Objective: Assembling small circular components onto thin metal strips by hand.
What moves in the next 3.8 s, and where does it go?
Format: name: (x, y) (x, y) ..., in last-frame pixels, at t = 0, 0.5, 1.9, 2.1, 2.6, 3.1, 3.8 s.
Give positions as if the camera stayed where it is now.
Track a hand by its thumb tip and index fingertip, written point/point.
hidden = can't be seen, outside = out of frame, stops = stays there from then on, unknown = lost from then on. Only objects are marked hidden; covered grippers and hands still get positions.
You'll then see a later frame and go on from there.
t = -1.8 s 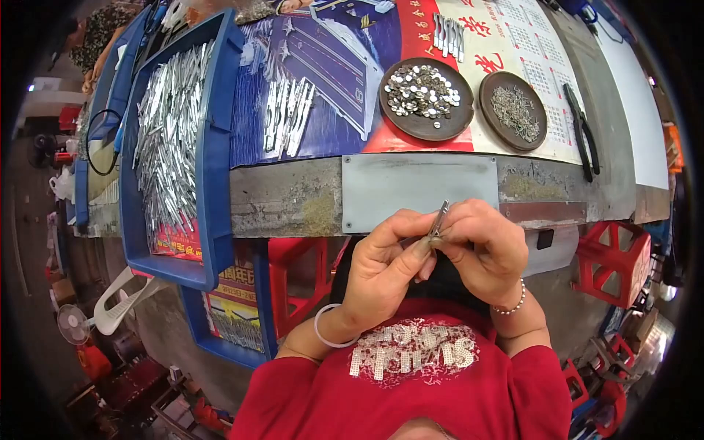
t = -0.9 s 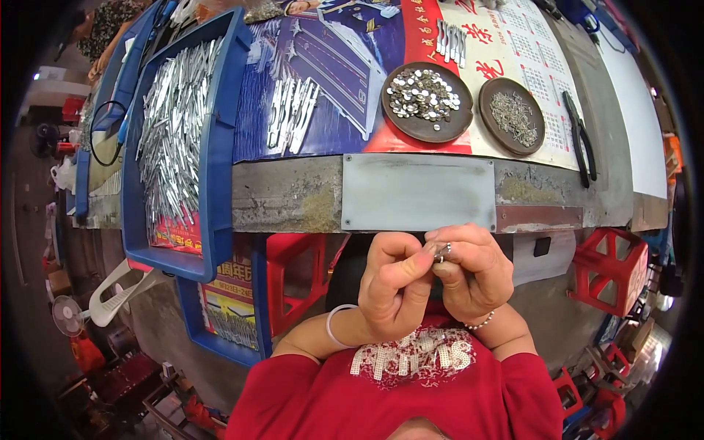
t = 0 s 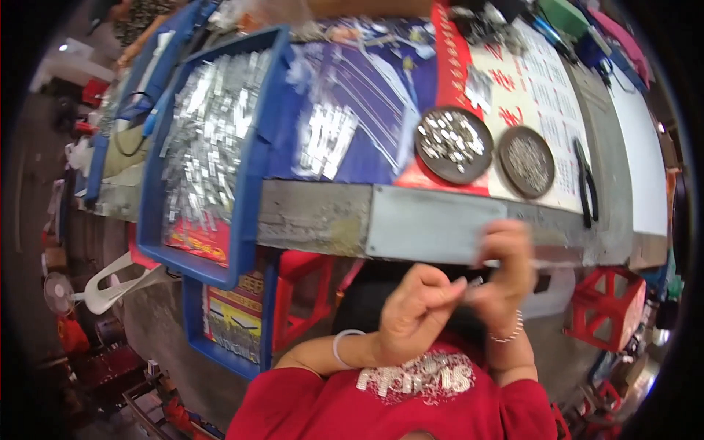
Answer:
thin metal strip: (470, 285) (469, 290) (461, 280) (454, 275) (462, 294) (383, 147) hidden
left hand: (454, 300)/(462, 286) (455, 307)/(457, 294) (445, 299)/(449, 287) (440, 294)/(444, 283) (451, 296)/(465, 295) (377, 154)/(378, 138) (351, 151)/(325, 109)
right hand: (471, 262)/(485, 251) (510, 237)/(536, 214) (455, 273)/(463, 288) (452, 268)/(456, 295) (475, 269)/(477, 288) (505, 266)/(498, 255) (482, 260)/(486, 257)

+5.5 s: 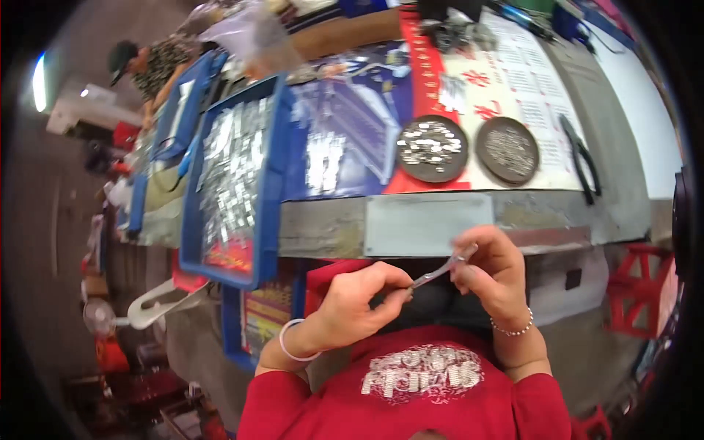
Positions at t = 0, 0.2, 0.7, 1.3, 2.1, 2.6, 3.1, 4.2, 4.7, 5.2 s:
thin metal strip: (438, 272) (476, 265) (438, 255) (451, 276) (454, 271) (453, 270) (446, 254) (453, 257) stops
left hand: (398, 293)/(401, 284) (441, 281)/(450, 263) (437, 253)/(448, 251) (444, 270)/(463, 281) (447, 266)/(461, 277) (446, 267)/(462, 278) (437, 254)/(453, 262) (442, 255)/(457, 269) (443, 251)/(458, 260) (446, 255)/(461, 263)
right hand: (459, 273)/(459, 238) (494, 251)/(496, 250) (465, 264)/(463, 265) (461, 252)/(463, 261) (463, 248)/(457, 255) (462, 250)/(453, 254) (557, 362)/(530, 372) (458, 242)/(453, 242) (483, 221)/(474, 215) (522, 159)/(524, 155)

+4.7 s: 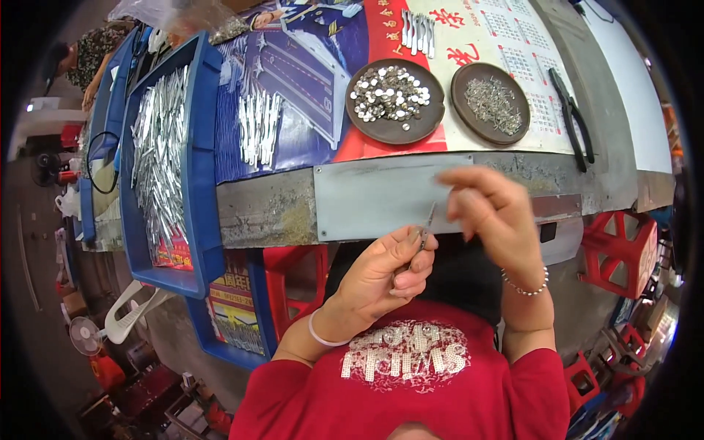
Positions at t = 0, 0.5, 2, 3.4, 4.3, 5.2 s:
thin metal strip: (424, 235) (426, 239) (418, 232) (400, 222) (411, 228) (407, 251)
left hand: (409, 232)/(428, 242) (413, 237)/(432, 245) (408, 238)/(410, 250) (391, 242)/(398, 221) (402, 254)/(400, 230) (403, 274)/(395, 261)
right hand: (458, 194)/(446, 185) (499, 111)/(501, 107) (430, 236)/(439, 243) (411, 251)/(412, 244) (407, 238)/(417, 229) (427, 206)/(487, 150)

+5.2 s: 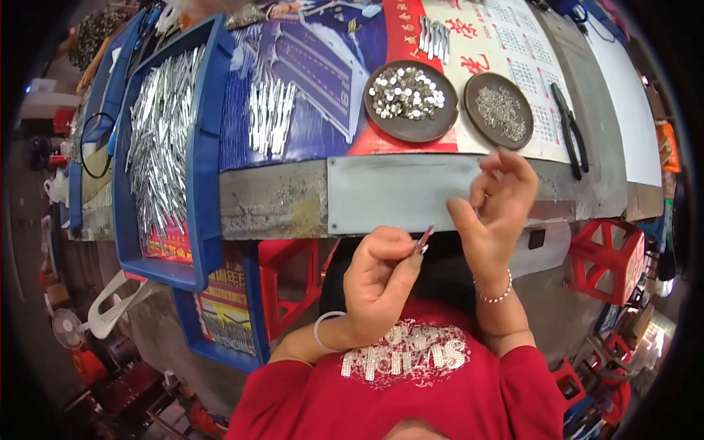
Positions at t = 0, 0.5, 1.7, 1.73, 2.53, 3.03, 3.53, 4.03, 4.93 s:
thin metal strip: (421, 243) (438, 245) (425, 260) (425, 257) (441, 277) (331, 118) hidden hidden hidden
left hand: (416, 266)/(410, 253) (419, 264)/(423, 252) (409, 276)/(413, 271) (411, 273)/(414, 265) (431, 279)/(445, 280) (327, 128)/(325, 122) (196, 192)/(187, 180) (158, 244)/(158, 238) (416, 280)/(424, 260)
right hand: (442, 200)/(499, 151) (455, 230)/(430, 255) (400, 276)/(423, 270) (404, 267)/(426, 265) (449, 257)/(460, 264) (491, 216)/(468, 212) (495, 205)/(476, 211) (467, 199)/(467, 207) (503, 116)/(501, 98)

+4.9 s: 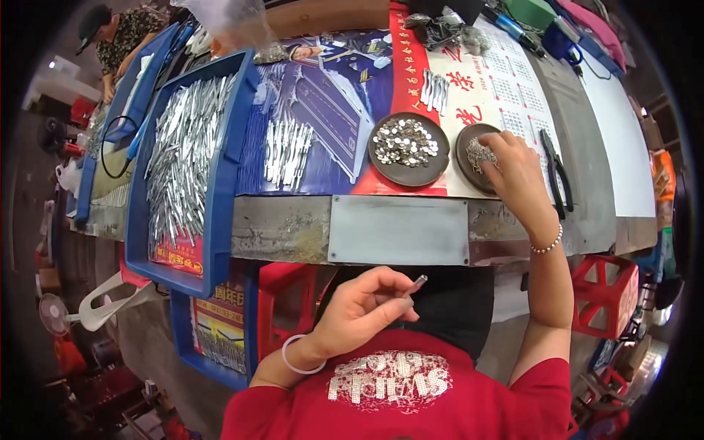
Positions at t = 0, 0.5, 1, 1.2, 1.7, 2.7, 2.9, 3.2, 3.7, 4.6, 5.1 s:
thin metal strip: (415, 286) (430, 276) (403, 263) (399, 272) (405, 274) (426, 286) stops
left hand: (402, 304)/(409, 288) (425, 288)/(428, 281) (394, 265)/(407, 274) (389, 265)/(403, 274) (395, 271)/(404, 278) (418, 287)/(418, 295) (414, 287)/(418, 294) (411, 291)/(415, 297) (422, 293)/(423, 298) (421, 292)/(423, 296) (416, 294)/(416, 299)
right hand: (488, 163)/(487, 147) (508, 152)/(510, 150) (473, 228)/(471, 221) (422, 264)/(425, 262) (421, 266)/(426, 266) (435, 279)/(441, 280) (430, 279)/(440, 278) (424, 281)/(437, 275) (436, 275)/(447, 276) (436, 280)/(437, 279) (425, 283)/(432, 278)

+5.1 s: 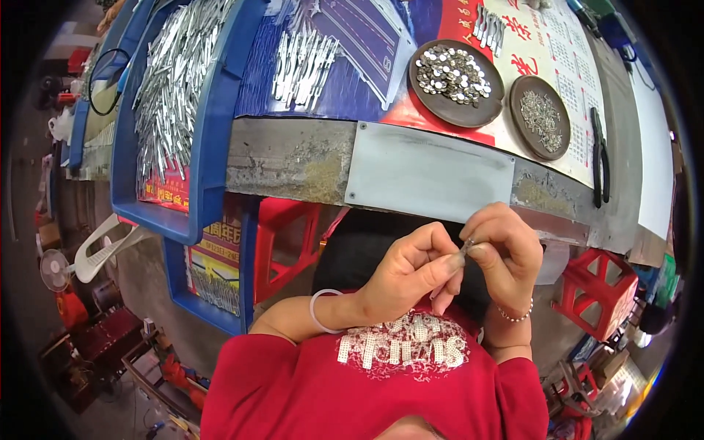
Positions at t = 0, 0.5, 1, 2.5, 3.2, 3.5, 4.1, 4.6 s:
thin metal strip: (464, 250) (465, 260) (464, 251) (455, 242) (456, 252) (456, 263) (434, 239) (405, 205)
left hand: (452, 259)/(449, 265) (455, 269)/(451, 274) (450, 260)/(448, 265) (442, 252)/(442, 258) (445, 264)/(441, 269) (448, 268)/(455, 269) (429, 245)/(441, 238) (400, 211)/(411, 203)
right hand: (465, 248)/(473, 243) (467, 265)/(477, 257) (463, 248)/(472, 246) (456, 240)/(464, 240) (456, 252)/(465, 248) (458, 269)/(453, 256) outside (499, 120)/(498, 109)

